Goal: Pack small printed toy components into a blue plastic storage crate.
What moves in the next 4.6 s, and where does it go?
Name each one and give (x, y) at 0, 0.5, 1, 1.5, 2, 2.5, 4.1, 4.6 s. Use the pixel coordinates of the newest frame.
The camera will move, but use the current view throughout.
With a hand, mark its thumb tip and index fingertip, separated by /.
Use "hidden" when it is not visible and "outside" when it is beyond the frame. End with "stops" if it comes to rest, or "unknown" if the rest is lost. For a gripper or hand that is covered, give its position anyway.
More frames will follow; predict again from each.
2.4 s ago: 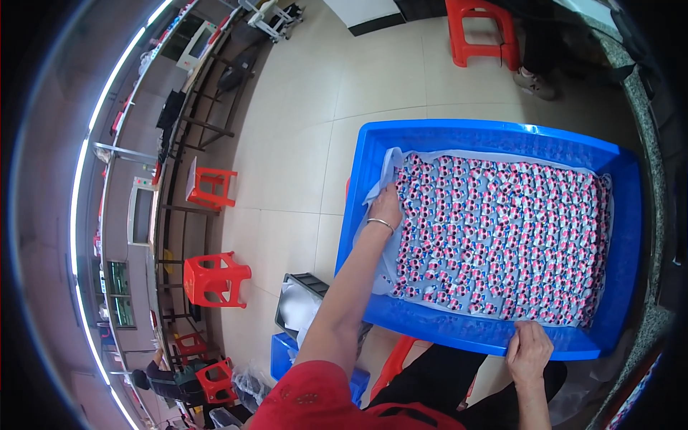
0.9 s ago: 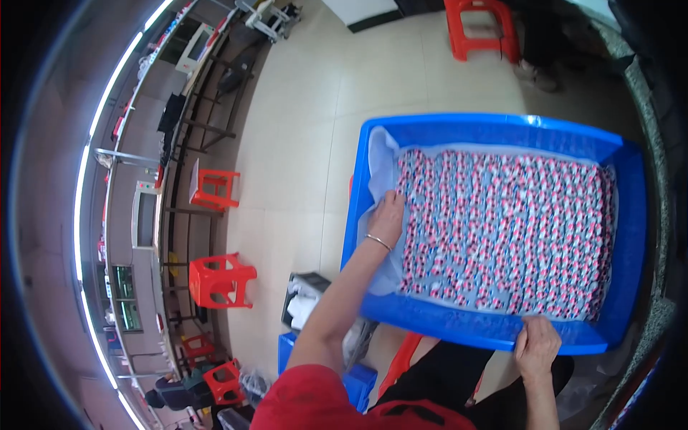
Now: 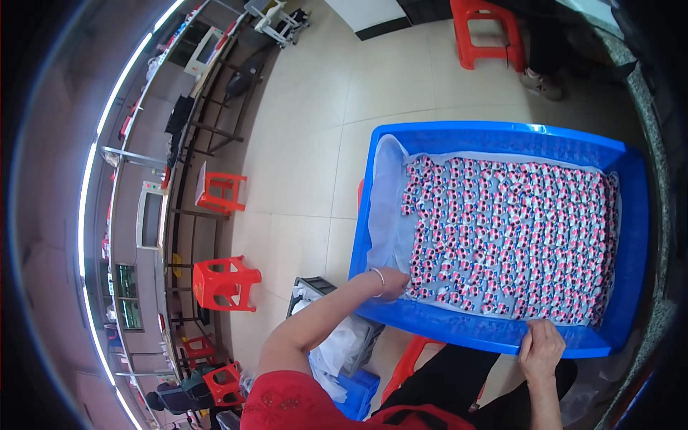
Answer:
left hand: (395, 292)/(400, 288) (395, 297)/(401, 289) (403, 228)/(409, 219) (401, 228)/(407, 217) (409, 211)/(417, 195) (416, 201)/(420, 181) (460, 217)/(482, 196) (480, 216)/(505, 201)

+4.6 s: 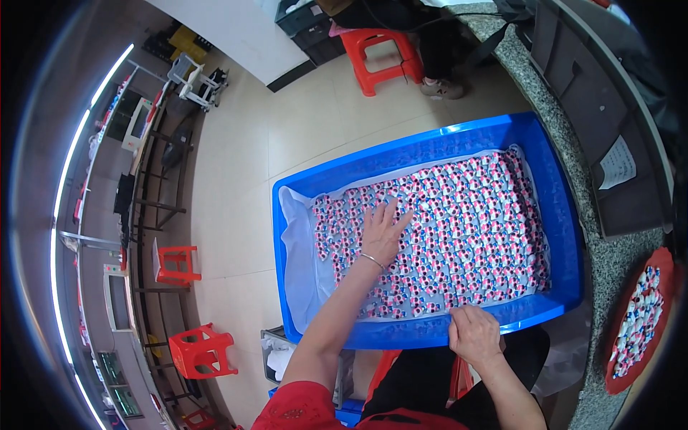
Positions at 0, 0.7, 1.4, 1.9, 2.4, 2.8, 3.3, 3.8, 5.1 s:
left hand: (390, 232)/(408, 212) (407, 229)/(428, 210) (429, 225)/(451, 209) (442, 222)/(465, 207) (459, 217)/(483, 203) (475, 210)/(498, 197) (488, 211)/(510, 198) (497, 215)/(513, 203) (341, 248)/(327, 229)
right hand: (456, 322)/(455, 315) (453, 323)/(453, 317) (449, 324)/(450, 317) (448, 324)/(450, 321) (446, 324)/(449, 323) (443, 326)/(447, 325) (443, 326)/(444, 322) (440, 326)/(444, 322) (465, 312)/(468, 309)

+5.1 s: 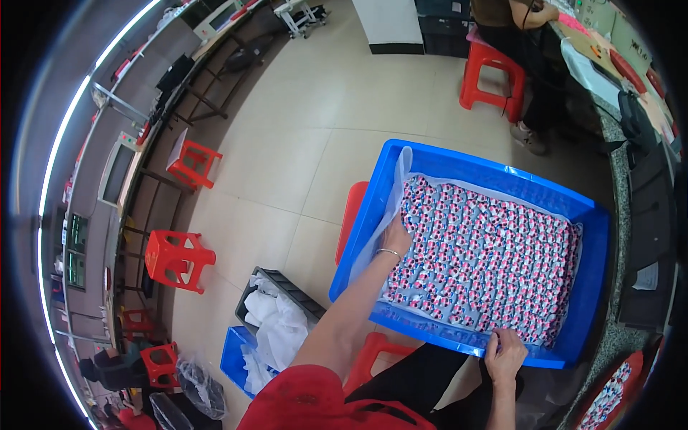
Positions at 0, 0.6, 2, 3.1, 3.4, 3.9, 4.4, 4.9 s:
left hand: (400, 230)/(394, 206) (402, 197)/(403, 176) (406, 224)/(423, 207) (433, 233)/(457, 219) (441, 233)/(466, 220) (454, 236)/(480, 225) (466, 238)/(491, 231) (474, 241)/(498, 233)

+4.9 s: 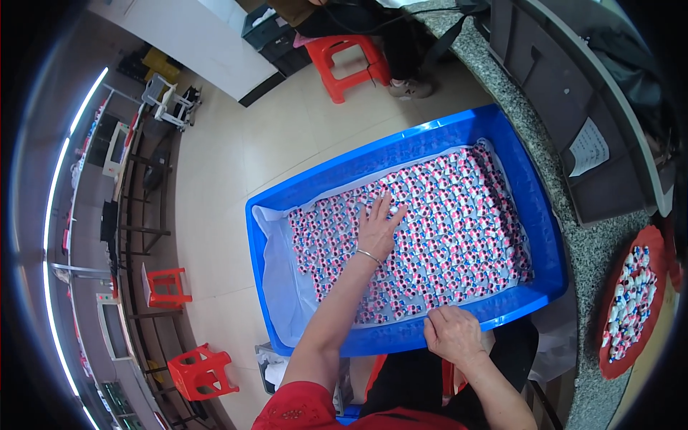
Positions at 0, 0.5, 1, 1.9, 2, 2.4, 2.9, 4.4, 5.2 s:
left hand: (386, 228)/(404, 207) (399, 219)/(418, 202) (412, 216)/(432, 197) (442, 209)/(464, 192) (446, 208)/(468, 192) (463, 206)/(484, 188) (434, 264)/(446, 252) (649, 285)/(655, 261) (639, 333)/(647, 336)
right hand: (429, 322)/(435, 322) (427, 322)/(435, 325) (426, 324)/(432, 328) (422, 325)/(429, 328) (421, 325)/(428, 328) (422, 324)/(430, 329) (440, 328)/(438, 316) (637, 255)/(642, 233) (645, 257)/(647, 239)

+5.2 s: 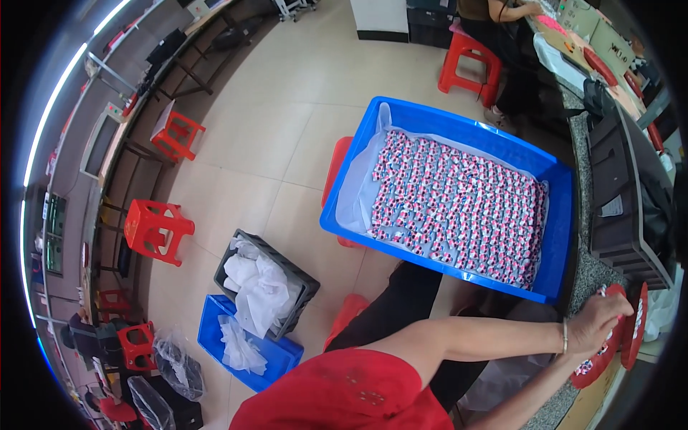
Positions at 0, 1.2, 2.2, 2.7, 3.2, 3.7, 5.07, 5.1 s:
left hand: (615, 322)/(623, 318) (371, 200)/(375, 191) (381, 183)/(390, 171) (384, 168)/(383, 154) (389, 157)/(388, 140) (369, 198)/(373, 187) (372, 187)/(378, 175) (372, 186)/(378, 175)
right hand: (610, 325)/(616, 312) (469, 242)/(456, 240) (465, 244)/(452, 244) (463, 243)/(449, 241) (462, 243)/(447, 245) (462, 237)/(448, 236) stops

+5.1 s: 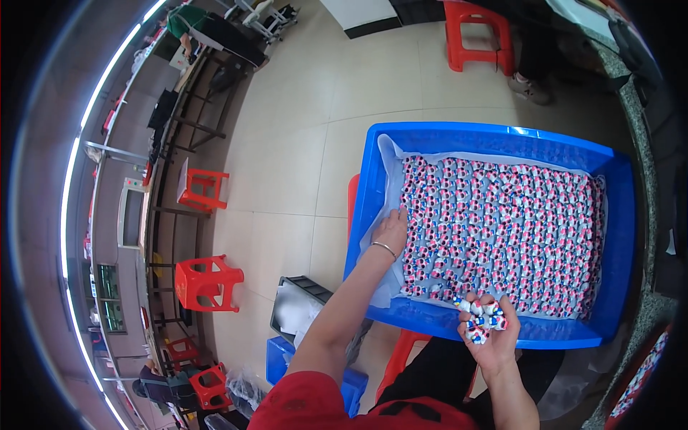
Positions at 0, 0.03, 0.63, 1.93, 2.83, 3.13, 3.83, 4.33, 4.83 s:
small white, pink and blue toy part: hidden hidden hidden (456, 290) (479, 301) (451, 284) (401, 255) hidden hidden
left hand: (398, 229)/(402, 212) (398, 228)/(402, 211) (398, 209)/(404, 188) (451, 290)/(456, 278) (460, 295)/(468, 286) (457, 312)/(474, 301) (396, 261)/(405, 252) (397, 255)/(402, 246) (464, 338)/(479, 331)
right hand: (506, 294)/(488, 301) (506, 294)/(487, 301) (505, 291)/(488, 299) (503, 286)/(486, 290) (507, 295)/(485, 287) (492, 298)/(469, 293) (492, 301)/(472, 292) (502, 295)/(484, 286) (502, 291)/(485, 284)

